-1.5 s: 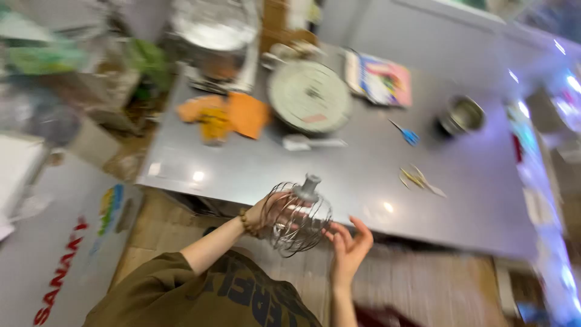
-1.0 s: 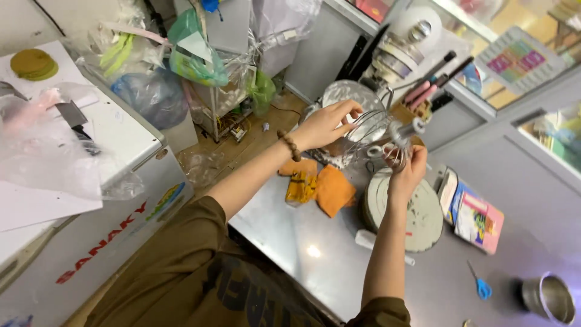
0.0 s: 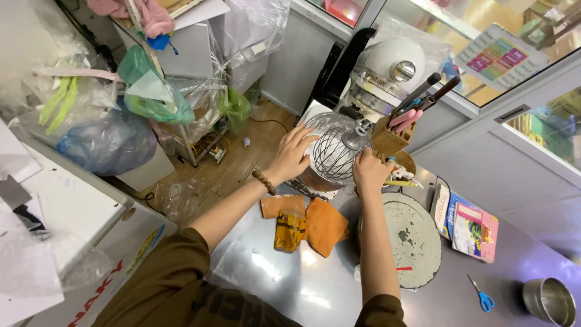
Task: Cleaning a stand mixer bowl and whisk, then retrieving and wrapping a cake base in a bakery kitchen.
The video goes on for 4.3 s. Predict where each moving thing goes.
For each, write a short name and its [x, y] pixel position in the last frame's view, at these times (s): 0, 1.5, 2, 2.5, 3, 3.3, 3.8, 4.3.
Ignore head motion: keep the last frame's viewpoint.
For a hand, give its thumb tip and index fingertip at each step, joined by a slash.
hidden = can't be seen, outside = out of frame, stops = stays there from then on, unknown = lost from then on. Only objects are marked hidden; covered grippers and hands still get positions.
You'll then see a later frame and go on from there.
steel mixer bowl with cream: [330, 152] [329, 151] [335, 142] [330, 144] [323, 139] [326, 141] [326, 148] [341, 159]
left hand: [308, 155]/[318, 137] [278, 149]/[298, 134] [285, 146]/[299, 131] [279, 149]/[296, 134] [280, 146]/[294, 129] [280, 144]/[294, 129] [285, 127]/[301, 117] [287, 164]/[293, 148]
right hand: [360, 153]/[366, 155] [359, 151]/[363, 148] [361, 152]/[365, 147] [364, 153]/[366, 149] [340, 161]/[366, 147] [332, 159]/[361, 147] [345, 194]/[367, 179] [353, 262]/[365, 250]

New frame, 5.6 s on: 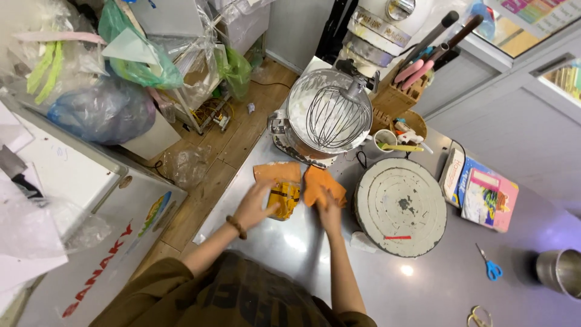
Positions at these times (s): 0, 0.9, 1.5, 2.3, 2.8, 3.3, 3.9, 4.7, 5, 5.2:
white stand mixer tilt head: [389, 18] [389, 18] [389, 18] [389, 18] [389, 18] [389, 18] [396, 7] [340, 24] [349, 24] [351, 22]
bright orange cloth: [322, 186] [372, 276] [321, 272] [296, 268] [258, 235] [266, 231] [241, 216] stops
darker orange cloth: hidden [323, 228] hidden hidden hidden [260, 257] hidden hidden hidden hidden
left hand: [277, 202]/[269, 183] [323, 229]/[330, 228] [305, 251]/[322, 254] [280, 265]/[295, 238] [275, 238]/[272, 216] [279, 231]/[272, 204] [405, 31]/[407, 3] [352, 75]/[351, 40] stops
right hand: [312, 201]/[320, 184] [409, 300]/[392, 257] [341, 269]/[337, 258] [336, 267]/[313, 244] [327, 248]/[325, 240] [344, 219]/[341, 212] [336, 232]/[332, 225] [378, 97]/[371, 90] [369, 79]/[359, 82] [369, 75]/[365, 75]

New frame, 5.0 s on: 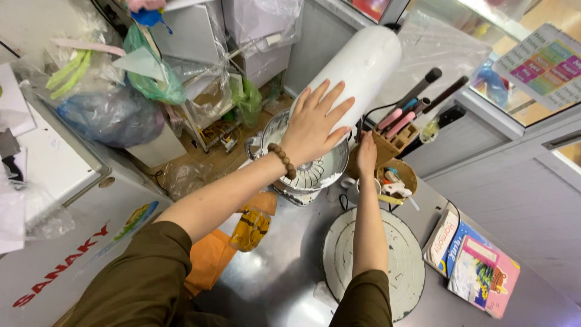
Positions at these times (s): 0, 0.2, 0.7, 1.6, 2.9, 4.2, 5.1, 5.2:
left hand: [347, 130]/[352, 100] [347, 128]/[351, 99] [349, 128]/[354, 100] [344, 110]/[341, 77] [330, 111]/[330, 79] [322, 104]/[320, 74] [320, 102]/[318, 75] [325, 99]/[322, 72]
right hand: [369, 132]/[360, 133] [369, 128]/[365, 127] [364, 125]/[364, 119] [354, 118]/[348, 115] [352, 121]/[344, 116] [332, 109]/[331, 101] [336, 122]/[333, 114] [338, 138]/[333, 135]

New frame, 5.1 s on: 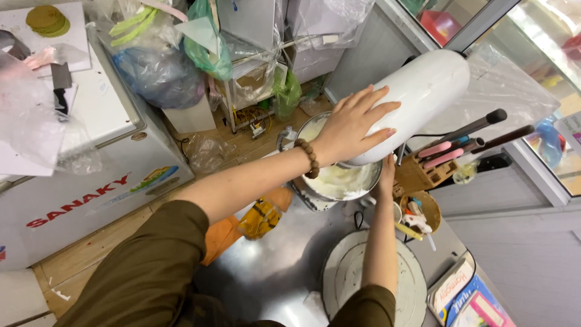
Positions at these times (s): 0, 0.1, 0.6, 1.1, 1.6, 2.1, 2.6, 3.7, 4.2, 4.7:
bright orange cloth: [221, 238] [221, 238] [221, 238] [248, 249] [261, 237] stops
white spatula: [315, 304] [315, 304] [315, 304] [315, 304] [315, 304] [380, 325] [426, 226] [410, 196] [405, 193] [411, 240]
left hand: [391, 132]/[397, 105] [396, 130]/[401, 102] [328, 172]/[335, 149] [242, 257]/[258, 237] [240, 257]/[258, 237] [236, 258]/[254, 238] [228, 256]/[249, 233] [238, 259]/[264, 234] [240, 258]/[262, 234] [240, 243]/[263, 234]
right hand: [387, 151]/[385, 142] [383, 167]/[377, 162] [283, 248]/[281, 233] [245, 274]/[260, 252] [279, 298]/[282, 291] outside [451, 278]/[454, 279] [402, 224]/[405, 221] [399, 223]/[410, 213] [416, 299]/[417, 280]

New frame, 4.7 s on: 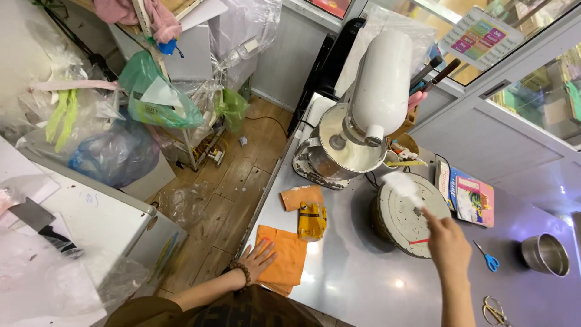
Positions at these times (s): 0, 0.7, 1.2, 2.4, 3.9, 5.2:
bright orange cloth: [280, 256] [280, 256] [280, 256] [280, 256] [317, 272] [324, 259]
yellow and black packet: [311, 222] [311, 222] [311, 222] [309, 206] [489, 262] [489, 262]
white spatula: [411, 194] [376, 224] [349, 227] stops
left hand: [261, 273]/[276, 252] [259, 284]/[273, 249] [267, 287]/[275, 251] [307, 211]/[300, 207] [296, 249]/[336, 252] [299, 247]/[315, 241]
right hand: [430, 225]/[422, 209] [388, 252]/[383, 249] [381, 248]/[379, 245] [364, 299]/[354, 272] [320, 255]/[313, 238] [340, 259]/[337, 220]

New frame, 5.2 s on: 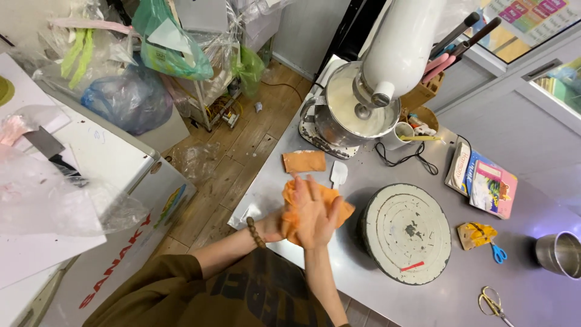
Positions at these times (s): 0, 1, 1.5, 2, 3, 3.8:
bright orange cloth: [313, 209] [299, 196] [313, 199] [314, 208] [290, 208] [290, 211]
left hand: [291, 199]/[309, 197] [282, 188]/[298, 189] [288, 185]/[307, 181] [289, 188]/[312, 188] [280, 205]/[285, 193] [284, 185]/[283, 170]
right hand: [329, 204]/[332, 171] [333, 218]/[320, 204] [347, 204]/[345, 199] [334, 212]/[348, 192] [310, 210]/[317, 197] [329, 212]/[338, 193]

